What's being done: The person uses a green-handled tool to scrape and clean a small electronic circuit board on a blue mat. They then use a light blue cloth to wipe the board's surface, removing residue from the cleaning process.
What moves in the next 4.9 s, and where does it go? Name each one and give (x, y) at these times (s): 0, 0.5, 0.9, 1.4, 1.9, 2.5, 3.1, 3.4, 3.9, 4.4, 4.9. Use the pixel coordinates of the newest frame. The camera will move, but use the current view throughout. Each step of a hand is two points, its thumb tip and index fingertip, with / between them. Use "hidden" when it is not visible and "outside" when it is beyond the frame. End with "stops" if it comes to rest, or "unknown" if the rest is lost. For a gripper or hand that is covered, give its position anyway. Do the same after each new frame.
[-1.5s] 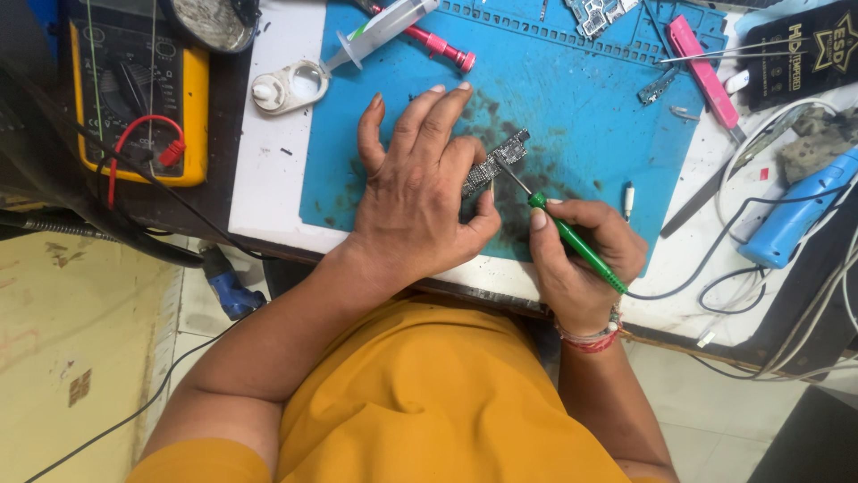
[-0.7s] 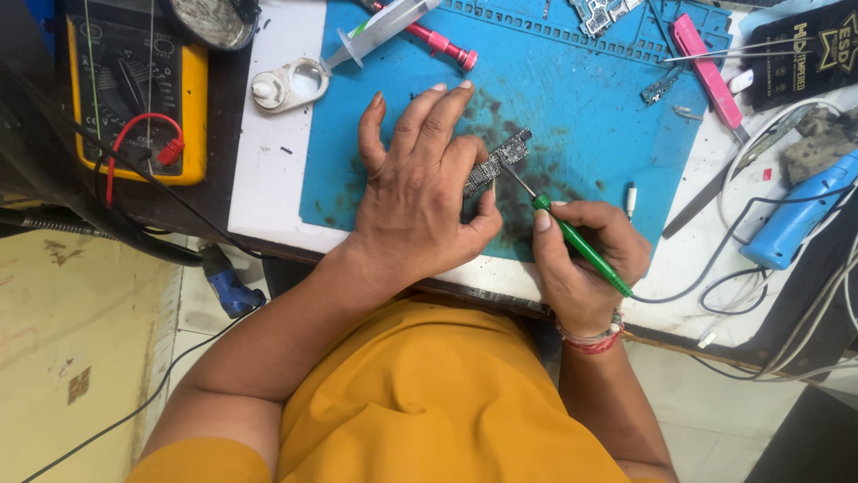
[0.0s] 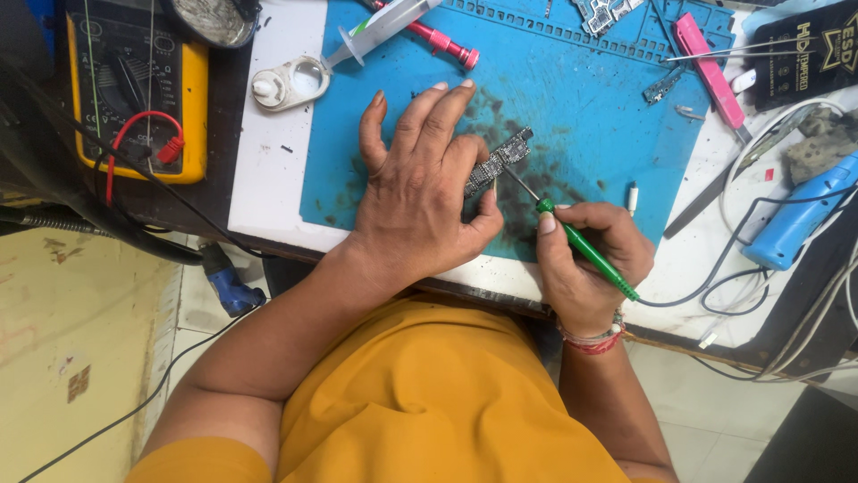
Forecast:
green-handled soldering iron: (572, 236) (594, 218) (609, 226) (588, 229) (576, 227) (574, 226) (577, 225) (580, 224) (575, 226) (581, 223) (588, 223)
right hand: (552, 213)/(566, 210) (573, 205)/(592, 199) (595, 204)/(599, 198) (572, 214)/(580, 209) (558, 212)/(566, 208) (556, 211)/(564, 207) (558, 208)/(567, 204) (560, 209)/(569, 205) (557, 212)/(565, 207) (563, 206)/(572, 202) (568, 206)/(577, 204)

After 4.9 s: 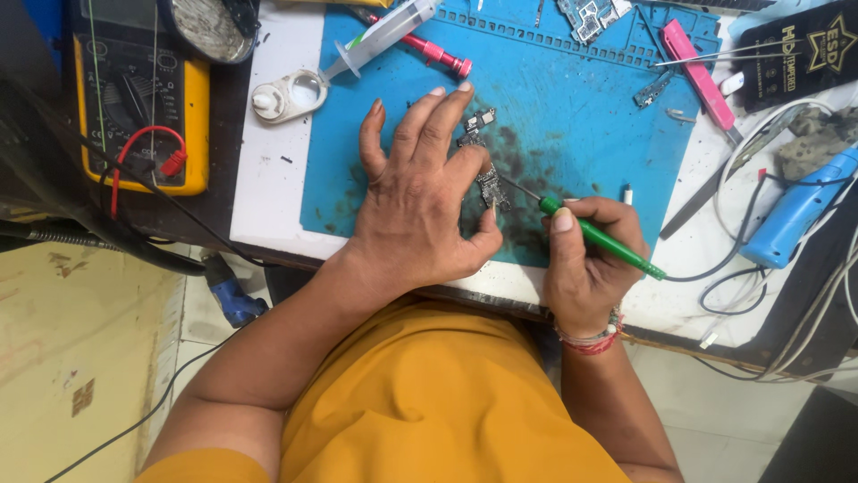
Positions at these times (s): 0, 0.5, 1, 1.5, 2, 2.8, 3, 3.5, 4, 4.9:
green-handled soldering iron: (585, 228) (580, 229) (584, 229) (581, 229) (579, 229) (571, 232) (578, 228) (593, 223) (615, 215) (561, 234)
left hand: (488, 217)/(475, 174) (488, 216)/(474, 175) (490, 215)/(474, 171) (489, 213)/(475, 172) (489, 213)/(475, 171) (490, 213)/(476, 172) (489, 211)/(475, 170) (491, 211)/(476, 153) (484, 207)/(490, 130) (474, 203)/(483, 129)
right hand: (565, 211)/(573, 209) (561, 212)/(570, 210) (565, 212)/(573, 210) (560, 210)/(572, 209) (559, 213)/(570, 209) (551, 217)/(561, 213) (558, 212)/(567, 210) (575, 208)/(586, 202) (600, 209)/(618, 192) (534, 216)/(550, 209)

